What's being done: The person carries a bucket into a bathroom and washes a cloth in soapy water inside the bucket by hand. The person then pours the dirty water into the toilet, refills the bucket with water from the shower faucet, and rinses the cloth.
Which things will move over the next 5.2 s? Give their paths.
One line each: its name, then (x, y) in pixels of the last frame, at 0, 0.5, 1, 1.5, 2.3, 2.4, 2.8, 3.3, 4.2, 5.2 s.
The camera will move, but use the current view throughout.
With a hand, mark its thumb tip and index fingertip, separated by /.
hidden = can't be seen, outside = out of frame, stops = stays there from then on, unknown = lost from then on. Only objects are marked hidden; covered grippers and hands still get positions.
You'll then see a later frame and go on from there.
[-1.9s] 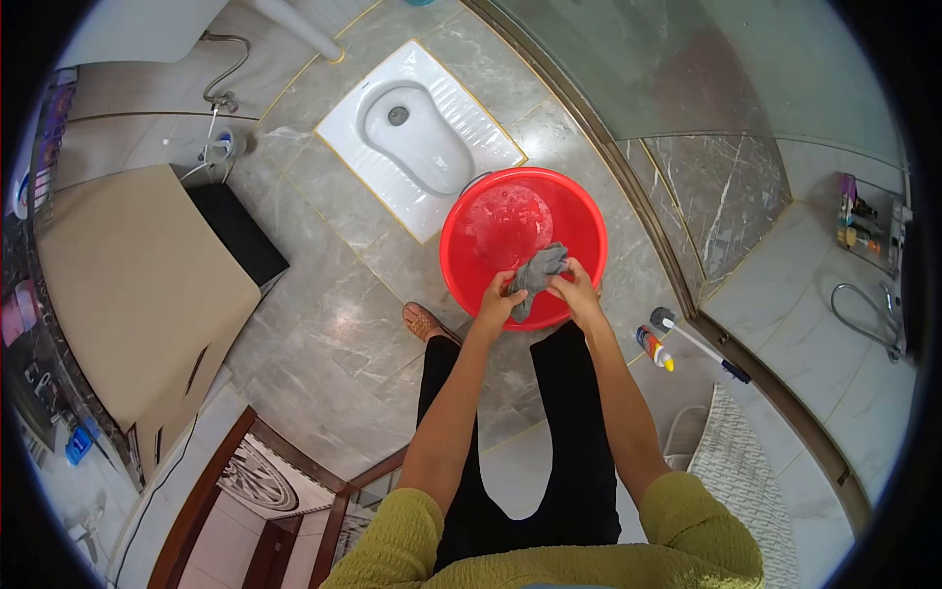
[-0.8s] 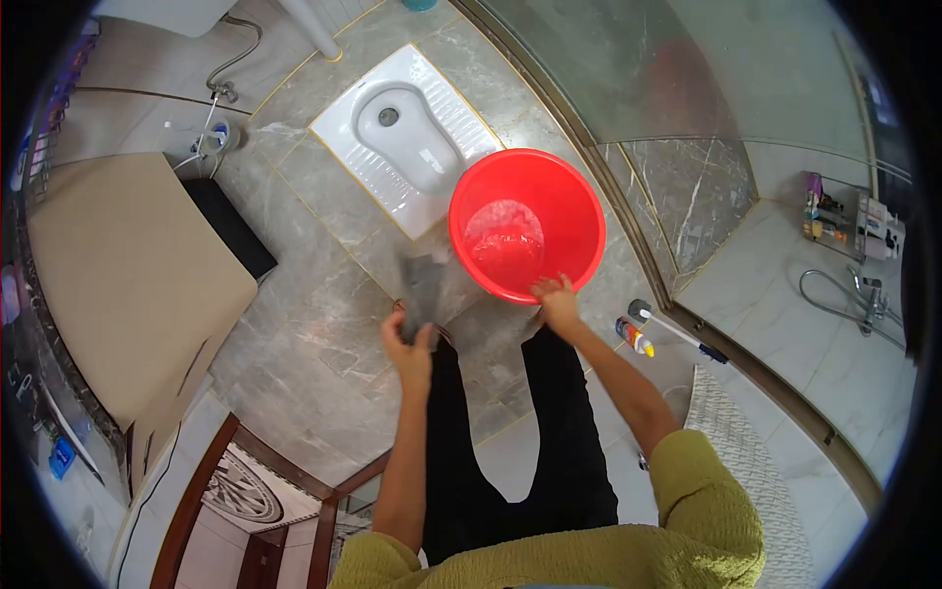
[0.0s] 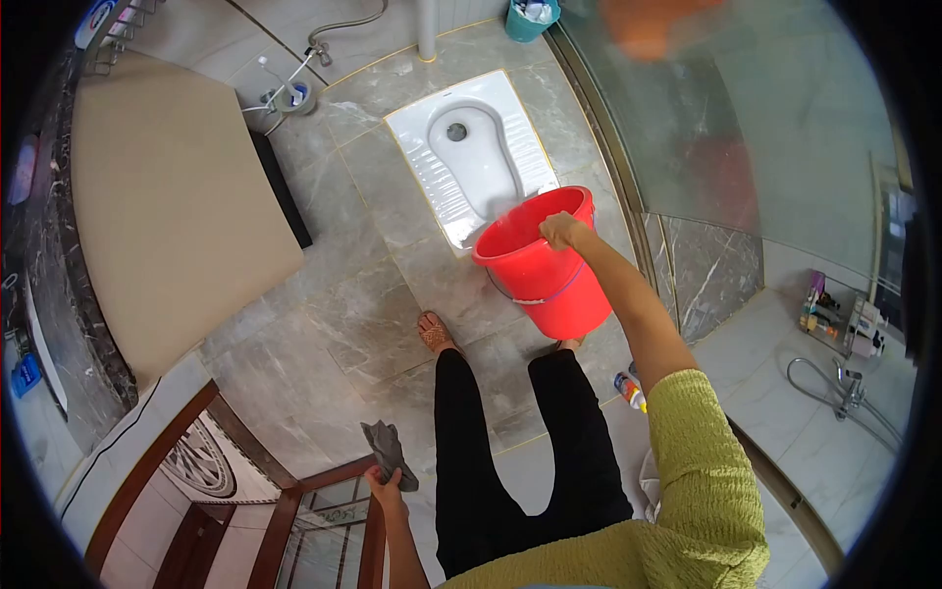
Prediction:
red plastic bucket: (545, 262) (534, 240) (556, 247) (608, 290) (784, 351) (786, 346) (790, 327) (774, 313) (753, 317) (757, 311)
gray cloth: (389, 454) (384, 455) (388, 450) (591, 382) (742, 302) stops
left hand: (400, 471)/(380, 467) (396, 475)/(377, 470) (398, 470)/(377, 464) (578, 398)/(565, 391) (781, 364)/(772, 353) (782, 356)/(777, 349) (793, 330)/(791, 327) (777, 310)/(775, 303) (756, 307)/(756, 303) (718, 298)/(716, 290)
right hand: (554, 241)/(550, 239) (523, 200)/(523, 198) (538, 203)/(540, 201) (655, 364)/(655, 365) (769, 415)/(770, 408) (773, 410)/(777, 398) (858, 375)/(848, 378) (859, 377)/(850, 373) (736, 409)/(730, 408) (720, 430)/(713, 429)

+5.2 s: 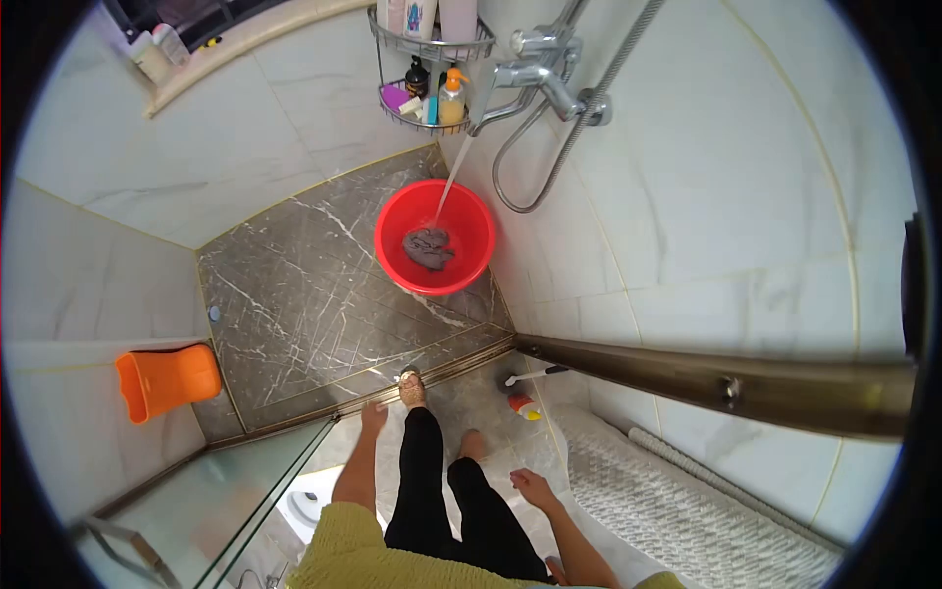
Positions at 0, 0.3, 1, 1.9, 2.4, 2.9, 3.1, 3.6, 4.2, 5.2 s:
left hand: (387, 404)/(380, 403) (396, 546)/(391, 547) outside unknown
right hand: (512, 478)/(513, 475) (548, 495)/(547, 491) (535, 507)/(532, 503) (555, 514)/(555, 511) unknown

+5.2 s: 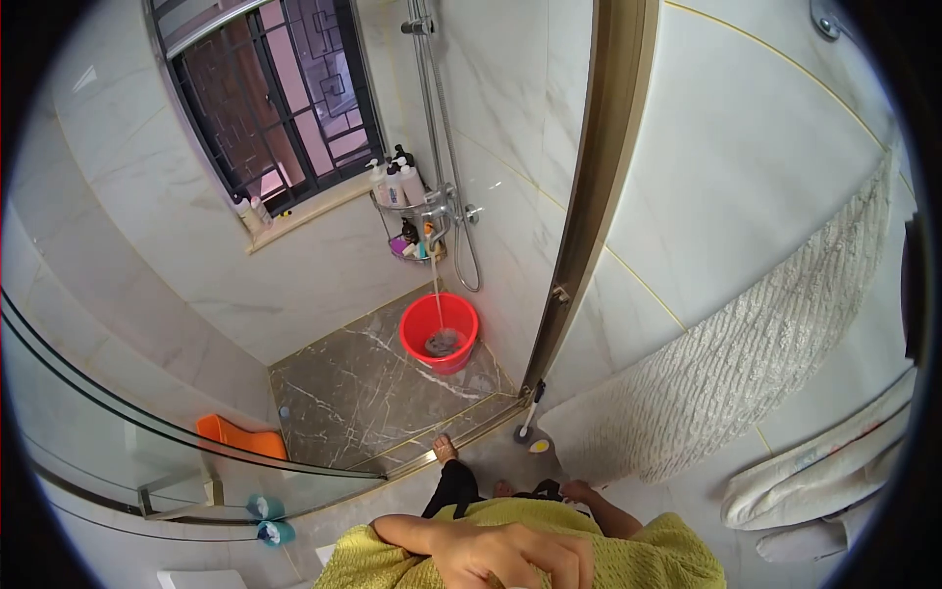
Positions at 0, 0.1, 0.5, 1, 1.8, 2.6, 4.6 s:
left hand: outside outside/(559, 586) (378, 536)/(380, 500) unknown

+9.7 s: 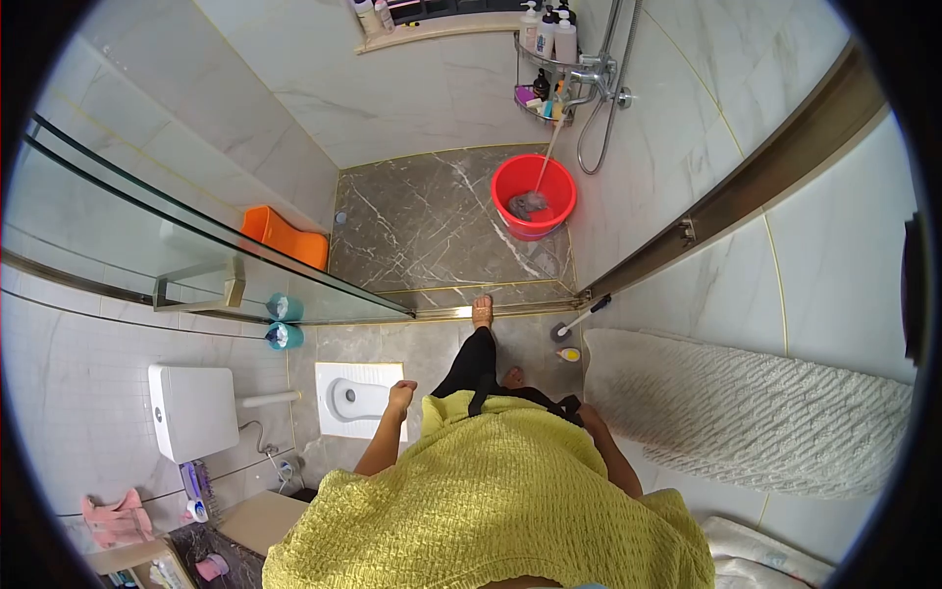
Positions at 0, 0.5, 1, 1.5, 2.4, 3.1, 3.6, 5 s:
left hand: (416, 385)/(416, 385) (416, 415)/(415, 415) (419, 398)/(419, 399) (415, 405)/(415, 407) (419, 406)/(420, 407) (420, 408)/(425, 406) (421, 404)/(431, 403) (423, 394)/(432, 397)

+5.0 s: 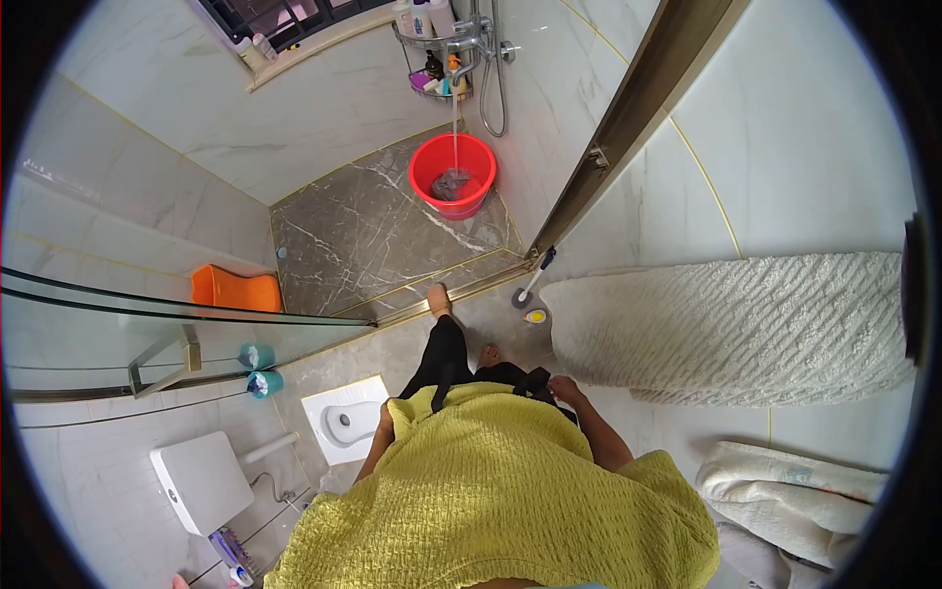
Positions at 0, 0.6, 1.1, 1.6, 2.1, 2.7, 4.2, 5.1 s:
left hand: (396, 398)/(405, 399) (393, 403)/(403, 401) (393, 403)/(403, 401) (397, 408)/(403, 403) (404, 393)/(405, 391) (374, 336)/(377, 336) (434, 201)/(454, 200) (439, 172)/(443, 177)
right hand: (547, 383)/(547, 387) (545, 382)/(545, 385) (544, 382)/(545, 385) (544, 378)/(545, 382) (553, 378)/(552, 381) (516, 325)/(515, 329) (449, 240)/(451, 240) (425, 120)/(424, 118)

